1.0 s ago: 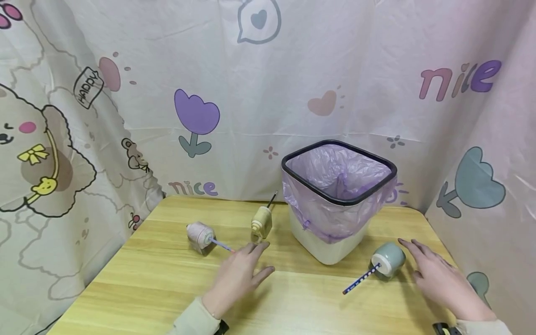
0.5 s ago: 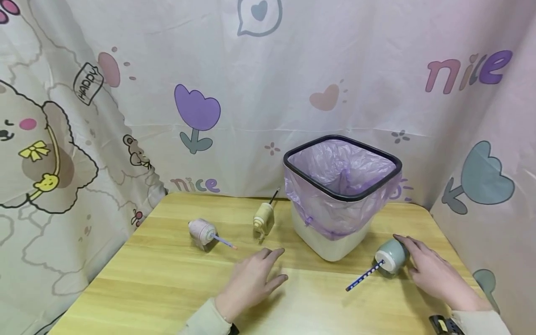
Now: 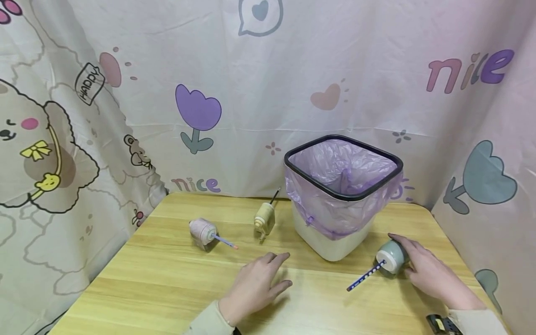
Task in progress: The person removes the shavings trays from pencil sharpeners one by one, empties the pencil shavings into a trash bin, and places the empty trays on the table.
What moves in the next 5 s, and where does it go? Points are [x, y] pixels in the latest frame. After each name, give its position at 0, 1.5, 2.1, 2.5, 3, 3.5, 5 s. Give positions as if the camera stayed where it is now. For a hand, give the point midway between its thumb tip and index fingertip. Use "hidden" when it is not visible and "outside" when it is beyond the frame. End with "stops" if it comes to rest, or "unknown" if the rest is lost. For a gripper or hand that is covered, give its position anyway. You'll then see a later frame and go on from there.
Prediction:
mint green pencil sharpener with blue pencil: [391, 257] [380, 269] [374, 277] [370, 277] [365, 270] [359, 262] [340, 266]
clear gray shavings tray: hidden hidden [361, 289] [358, 290] [348, 282] [340, 270] [321, 276]
left hand: [285, 272] [293, 271] [289, 271] [284, 265] [279, 259] [286, 263] [313, 279]
right hand: [396, 253] [382, 268] [372, 279] [369, 281] [363, 273] [357, 266] [338, 271]

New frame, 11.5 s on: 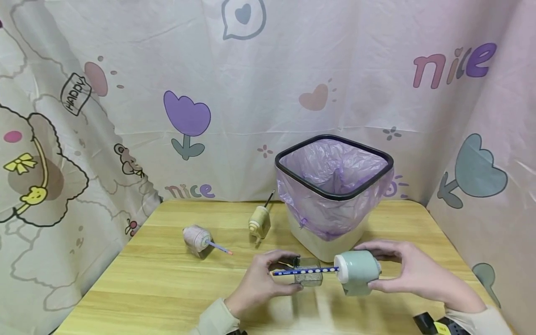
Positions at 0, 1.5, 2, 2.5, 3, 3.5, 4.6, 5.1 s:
mint green pencil sharpener with blue pencil: [357, 271] [386, 270] [387, 274] [387, 275] [388, 276] stops
clear gray shavings tray: [308, 274] [287, 249] [284, 246] [282, 244] [280, 243] [279, 241] [265, 224] [259, 210]
left hand: [296, 276] [275, 253] [272, 250] [269, 247] [268, 247] [266, 245] [252, 227] [244, 213]
right hand: [359, 270] [391, 267] [390, 269] [389, 271] [389, 273] [391, 262] [412, 214] [410, 196]

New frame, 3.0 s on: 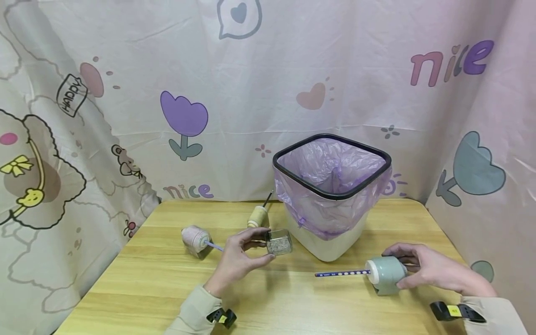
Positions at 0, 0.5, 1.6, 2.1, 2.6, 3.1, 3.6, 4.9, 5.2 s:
clear gray shavings tray: [279, 243] [277, 241] [263, 224] [257, 210] [255, 197] [255, 185] [259, 171] [292, 154] [297, 157]
left hand: [267, 247] [264, 245] [250, 227] [242, 213] [240, 201] [240, 187] [244, 172] [284, 153] [290, 155]
right hand: [388, 272] [389, 261] [410, 213] [408, 195] [406, 182] [399, 173] [390, 167] [384, 164] [384, 164]

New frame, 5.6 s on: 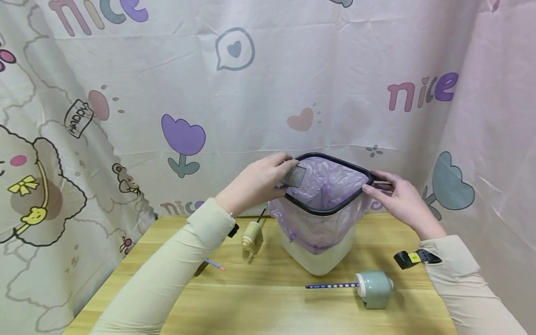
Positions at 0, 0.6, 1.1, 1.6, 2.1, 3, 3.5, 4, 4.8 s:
clear gray shavings tray: [294, 176] [301, 175] [305, 176] [303, 175] [308, 179] [308, 179] [294, 180] [276, 183] [257, 210]
left hand: [287, 177] [294, 171] [297, 174] [297, 176] [299, 176] [301, 178] [287, 180] [267, 183] [244, 214]
right hand: [366, 180] [366, 180] [366, 179] [367, 179] [366, 179] [366, 179] [366, 179] [370, 184] [381, 196]

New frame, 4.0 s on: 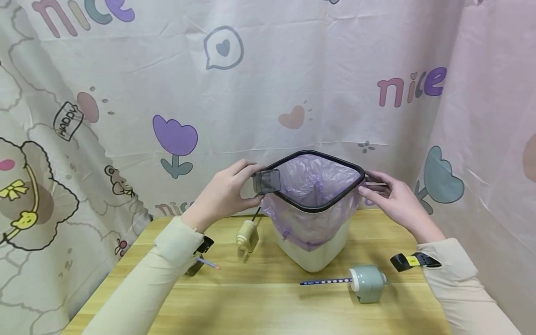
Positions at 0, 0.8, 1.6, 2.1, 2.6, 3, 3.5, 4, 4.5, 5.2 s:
clear gray shavings tray: [266, 181] [249, 209] [259, 238] [267, 260] [276, 273] [284, 280] [292, 286] [298, 290] [301, 292] [304, 293]
left hand: [258, 182] [236, 213] [246, 243] [256, 265] [264, 277] [272, 286] [283, 293] [288, 296] [291, 296] [293, 299]
right hand: [361, 180] [371, 192] [373, 209] [372, 217] [370, 220] [370, 222] [367, 224] [367, 226] [367, 229] [366, 231]

